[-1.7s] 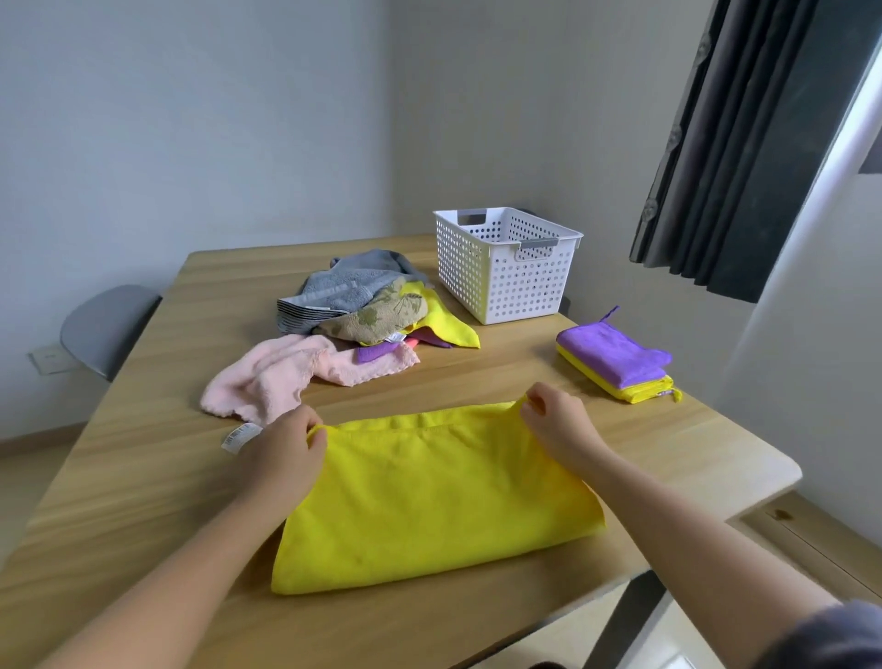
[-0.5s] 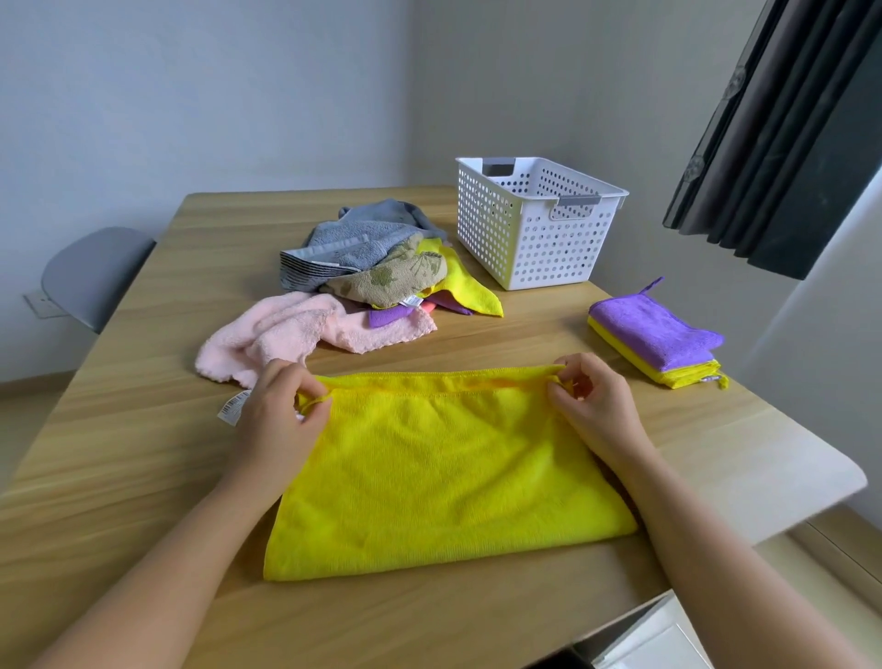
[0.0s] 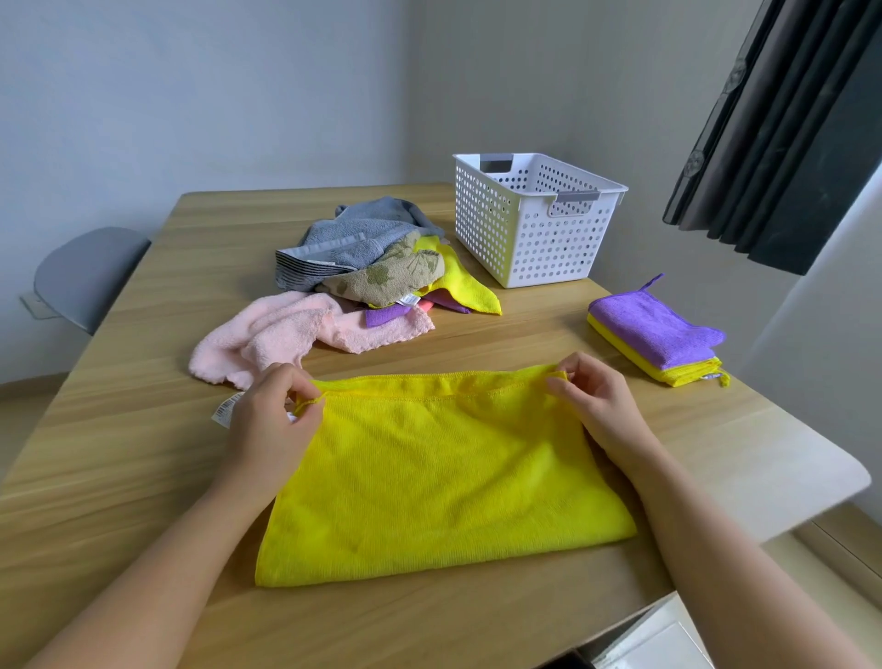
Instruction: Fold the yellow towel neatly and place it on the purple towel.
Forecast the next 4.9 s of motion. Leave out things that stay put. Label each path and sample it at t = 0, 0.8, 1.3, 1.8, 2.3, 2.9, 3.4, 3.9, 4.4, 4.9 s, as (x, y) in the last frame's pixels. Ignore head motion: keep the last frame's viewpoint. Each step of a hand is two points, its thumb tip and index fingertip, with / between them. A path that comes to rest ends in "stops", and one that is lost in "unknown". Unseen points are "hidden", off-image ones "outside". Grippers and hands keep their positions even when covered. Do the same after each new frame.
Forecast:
yellow towel: (444, 476) (436, 477) (440, 459) (442, 456) (449, 424) (457, 435) (457, 468) (450, 465) (461, 516) (495, 536)
left hand: (314, 404)/(316, 402) (320, 403)/(318, 401) (308, 383)/(296, 387) (307, 376)/(310, 375) (293, 319)/(293, 346) (240, 290)/(250, 311) (313, 377)/(325, 373) (409, 446)/(403, 387) (418, 543)/(404, 440) (436, 605)/(405, 483)
right hand: (544, 382)/(560, 387) (524, 368)/(530, 377) (560, 348)/(573, 366) (562, 351)/(575, 359) (604, 335)/(607, 309) (681, 309)/(663, 300) (582, 366)/(558, 341) (479, 457)/(485, 399) (474, 511)/(459, 433) outside/(431, 617)

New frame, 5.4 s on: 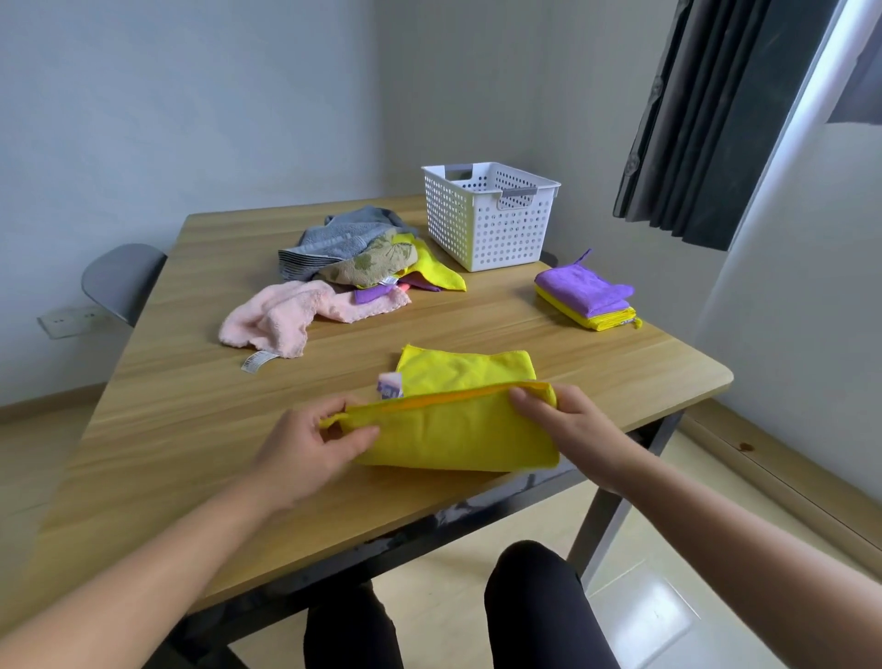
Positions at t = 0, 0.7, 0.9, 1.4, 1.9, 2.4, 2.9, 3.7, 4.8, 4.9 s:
yellow towel: (452, 417) (464, 398) (467, 398) (467, 401) (476, 414) (479, 409) (479, 413) (479, 393) (466, 387) (455, 388)
left hand: (383, 425)/(384, 423) (413, 344)/(402, 339) (423, 352)/(408, 330) (448, 366)/(450, 346) (429, 363)/(416, 382) (441, 420)/(438, 376) (449, 483)/(458, 409) (441, 353)/(429, 371) (427, 342)/(410, 324) (408, 336)/(395, 321)
right hand: (509, 396)/(493, 408) (511, 345)/(517, 341) (526, 352)/(517, 328) (480, 380)/(495, 352) (495, 366)/(487, 327) (494, 503)/(471, 413) (520, 458)/(494, 431) (528, 367)/(533, 350) (480, 363)/(474, 334) (451, 377)/(437, 341)

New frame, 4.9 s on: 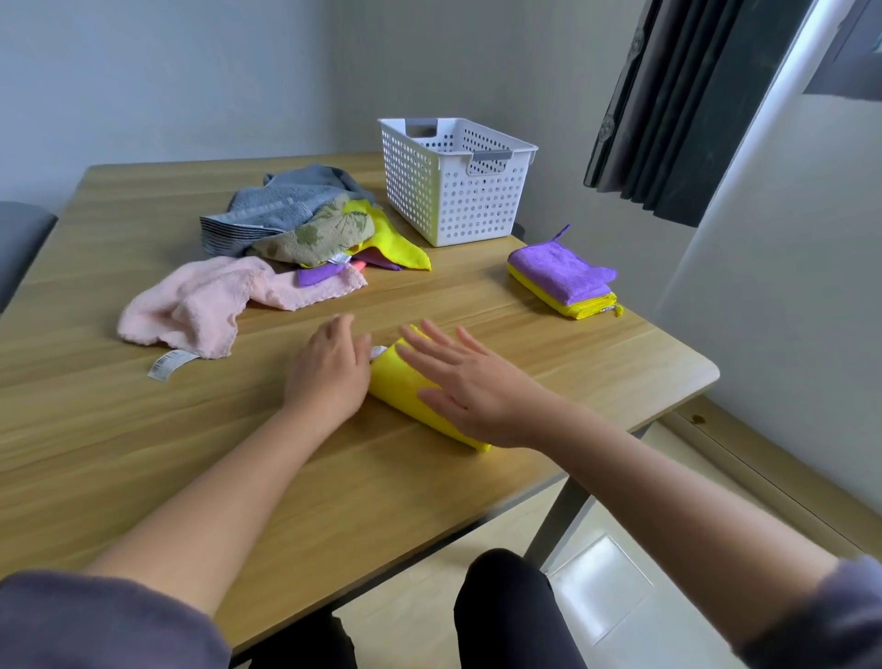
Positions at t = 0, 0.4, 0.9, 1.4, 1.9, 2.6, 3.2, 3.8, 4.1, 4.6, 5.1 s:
yellow towel: (420, 389) (453, 362) (496, 311) (498, 298) (516, 299) stops
yellow towel: (389, 239) (389, 239) (389, 239) (389, 239) (380, 231) (362, 116) (425, 163) (369, 279) (423, 303) (386, 302) (346, 22)
left hand: (363, 332)/(347, 312) (354, 357)/(345, 326) (354, 357)/(346, 324) (354, 357)/(347, 323) (339, 260)/(355, 234) (284, 276)/(268, 254) (368, 189)/(366, 193) (219, 120)/(190, 83) (294, 126)/(318, 120) (256, 60)/(266, 83) outside
right hand: (417, 389)/(398, 342) (433, 388)/(420, 342) (472, 318)/(470, 289) (473, 303)/(476, 277) (395, 261)/(398, 231) (400, 23)/(397, 24) outside outside outside (518, 131)/(537, 143) outside

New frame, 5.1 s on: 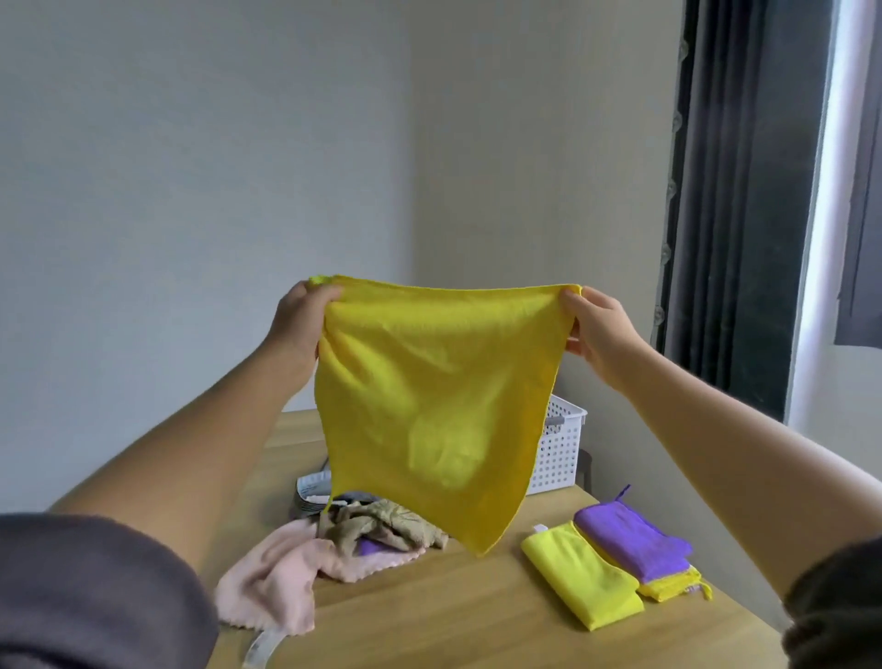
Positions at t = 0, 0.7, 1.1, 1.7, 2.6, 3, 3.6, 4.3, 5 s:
yellow towel: (438, 393) outside outside outside outside outside outside outside outside
left hand: (340, 288)/(342, 286) (334, 637)/(311, 652) (330, 662)/outside outside/(310, 668) outside outside (325, 662)/(334, 633) (292, 600)/(291, 590) (390, 648)/(392, 632)
right hand: (562, 294)/(548, 299) (585, 620)/(584, 639) (553, 630)/(565, 650) (516, 635)/(517, 617) (519, 664)/(527, 654) (525, 621)/(546, 630) (546, 635)/(529, 592) (586, 560)/(585, 571) (488, 636)/(483, 597)

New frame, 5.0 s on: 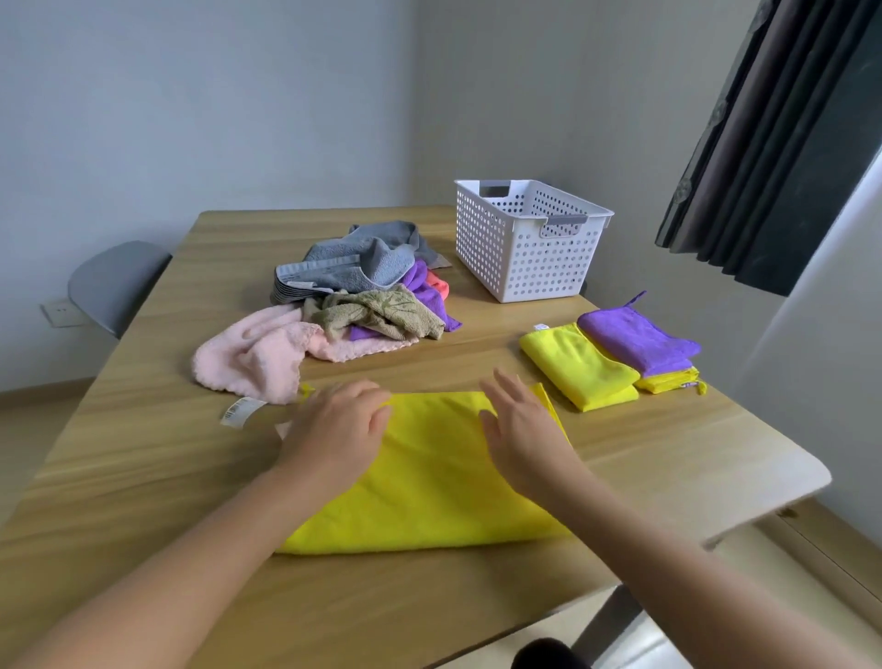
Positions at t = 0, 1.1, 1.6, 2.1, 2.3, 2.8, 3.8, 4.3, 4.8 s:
yellow towel: (430, 472) (422, 477) (425, 515) (467, 497) (465, 492) (464, 490) (469, 486) (448, 438) (456, 442)
left hand: (383, 414)/(385, 403) (405, 479)/(391, 427) (444, 425)/(447, 385) (442, 388)/(421, 353) (436, 387)/(418, 354) (454, 557)/(454, 464) (399, 453)/(373, 502) (379, 386)/(368, 407) (384, 385)/(399, 367)
right hand: (485, 410)/(481, 379) (450, 432)/(454, 394) (465, 431)/(497, 395) (465, 396)/(474, 364) (468, 399)/(475, 364) (507, 551)/(481, 463) (550, 438)/(545, 462) (502, 377)/(511, 396) (519, 375)/(507, 351)

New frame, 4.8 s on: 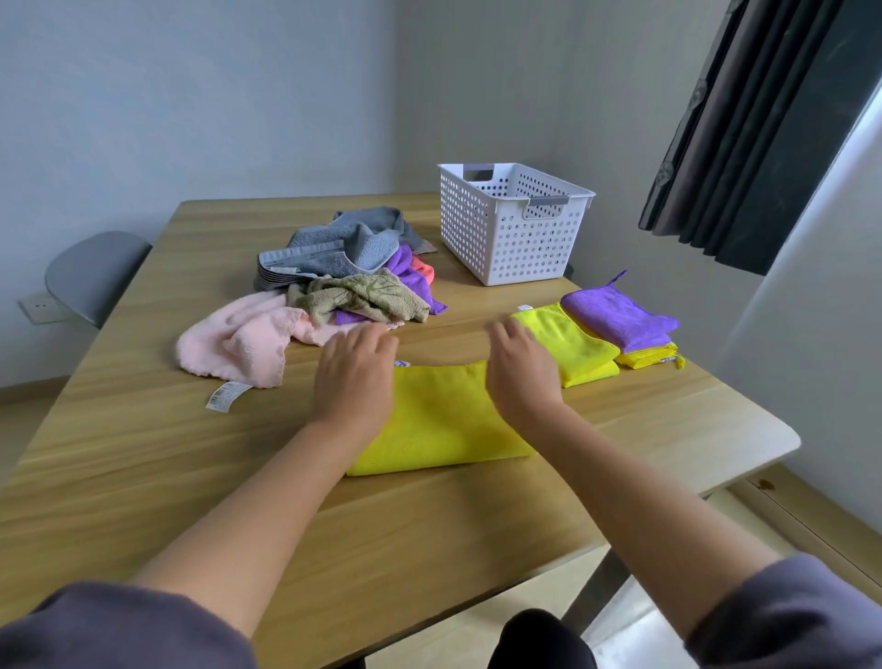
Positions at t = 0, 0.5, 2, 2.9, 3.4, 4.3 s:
yellow towel: (441, 418) (434, 433) (451, 510) (446, 465) (444, 471) (512, 399)
left hand: (369, 363)/(384, 345) (418, 415)/(389, 377) (461, 636)/(445, 493) (390, 424)/(375, 447) (437, 504)/(430, 434) (471, 347)/(479, 358)
right hand: (502, 351)/(490, 328) (450, 407)/(458, 365) (492, 602)/(458, 536) (511, 418)/(523, 433) (460, 498)/(449, 440) (557, 411)/(536, 392)

